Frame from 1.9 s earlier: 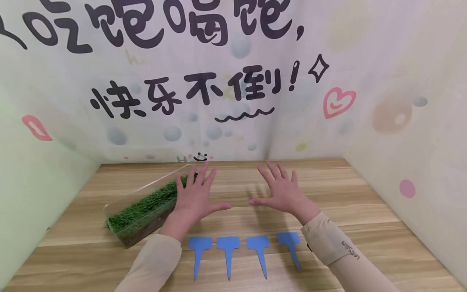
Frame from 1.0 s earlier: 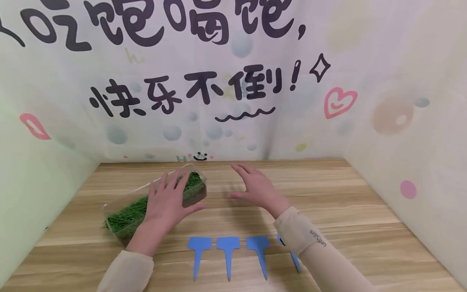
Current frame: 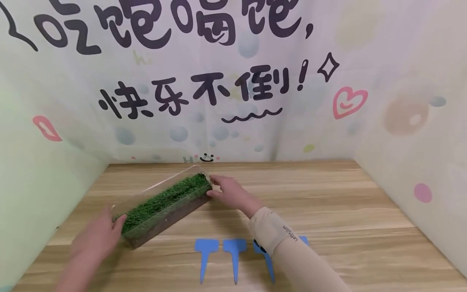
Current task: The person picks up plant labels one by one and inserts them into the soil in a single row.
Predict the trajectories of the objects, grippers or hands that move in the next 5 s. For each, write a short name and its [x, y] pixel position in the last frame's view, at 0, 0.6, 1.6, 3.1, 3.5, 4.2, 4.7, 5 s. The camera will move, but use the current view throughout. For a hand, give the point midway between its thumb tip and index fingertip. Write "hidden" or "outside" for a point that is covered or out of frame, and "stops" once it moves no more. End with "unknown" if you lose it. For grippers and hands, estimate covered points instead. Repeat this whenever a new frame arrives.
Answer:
clear planter box with soil and grass: [164, 207] [177, 206] [243, 205] [249, 206] stops
right hand: [208, 183] [224, 184] [287, 195] [294, 198] stops

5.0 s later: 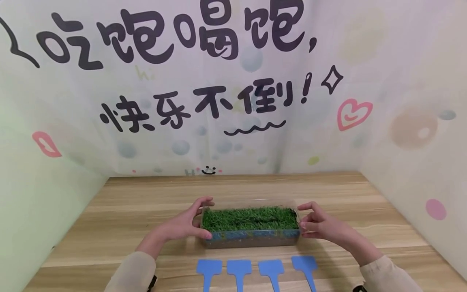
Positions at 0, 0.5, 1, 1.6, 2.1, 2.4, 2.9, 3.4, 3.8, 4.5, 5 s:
blue T-shaped plant label: [209, 272] [209, 272] [209, 272] [209, 272] [209, 272] [209, 272] [201, 271] [197, 274] [199, 275] [207, 269] [214, 253]
right hand: [297, 215] [297, 214] [278, 205] [223, 239] [206, 272] [207, 281] [204, 281] [206, 278] [207, 284] [210, 278] [214, 262]

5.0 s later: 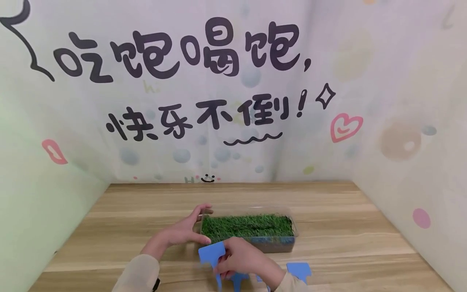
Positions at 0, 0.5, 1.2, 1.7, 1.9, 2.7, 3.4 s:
blue T-shaped plant label: [213, 257] [222, 225] [217, 212] [217, 215] [216, 218] stops
right hand: [214, 265] [221, 235] [217, 219] [217, 221] [216, 221] [217, 223] [224, 214]

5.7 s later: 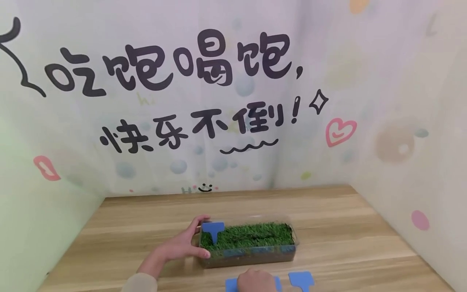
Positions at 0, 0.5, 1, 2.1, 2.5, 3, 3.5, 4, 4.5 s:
blue T-shaped plant label: hidden [226, 289] [226, 289] [233, 228] [233, 220] [232, 221] [235, 222] [236, 223] [236, 226]

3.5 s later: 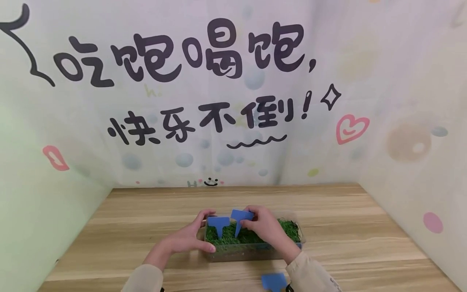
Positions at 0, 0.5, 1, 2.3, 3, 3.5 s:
right hand: [239, 221] [240, 221] [241, 224] [246, 223] [265, 224] [270, 246]

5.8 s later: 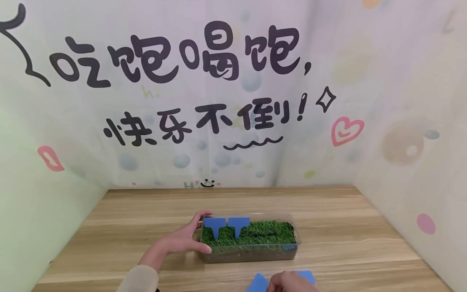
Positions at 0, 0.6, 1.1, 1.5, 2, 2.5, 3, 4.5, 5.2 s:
blue T-shaped plant label: [258, 286] [271, 243] [264, 216] [260, 218] [260, 222] [261, 221] [263, 223] stops
right hand: outside [268, 257] [259, 221] [255, 223] [257, 226] [260, 225] [262, 226] [286, 223] [297, 245]

